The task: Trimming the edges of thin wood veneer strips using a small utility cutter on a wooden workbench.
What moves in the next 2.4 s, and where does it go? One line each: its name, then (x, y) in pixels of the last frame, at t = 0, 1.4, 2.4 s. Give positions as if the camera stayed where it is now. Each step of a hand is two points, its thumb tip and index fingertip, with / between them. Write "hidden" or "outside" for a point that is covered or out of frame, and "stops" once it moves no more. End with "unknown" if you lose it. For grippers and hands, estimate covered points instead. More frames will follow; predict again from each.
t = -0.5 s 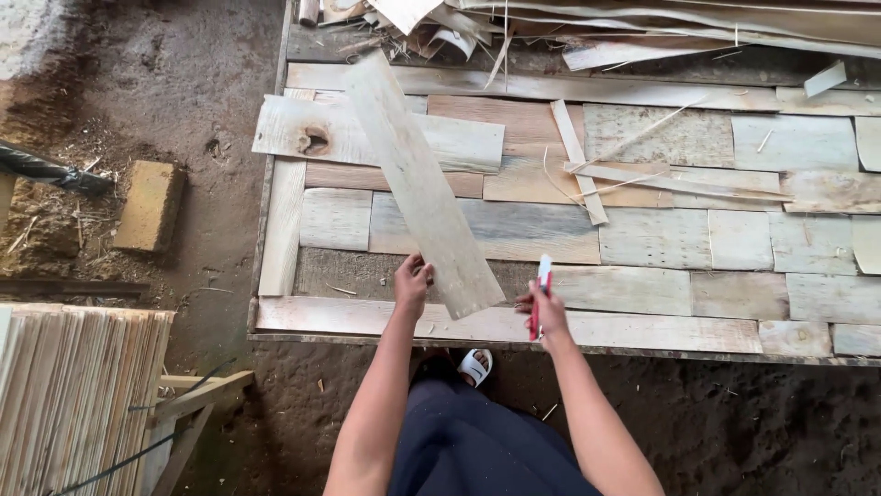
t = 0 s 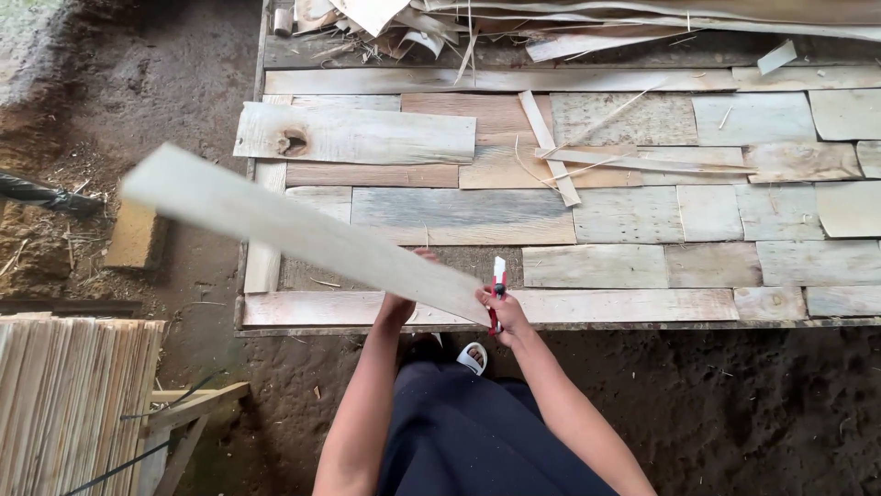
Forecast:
long pale wood veneer strip: (310, 237) (339, 223) (406, 277)
red utility cutter: (497, 293) (500, 254) (538, 272)
left hand: (416, 264)/(416, 255) (340, 236)/(335, 234) (291, 272)/(277, 261)
right hand: (479, 290)/(483, 288) (475, 248)/(486, 248) (517, 271)/(529, 267)

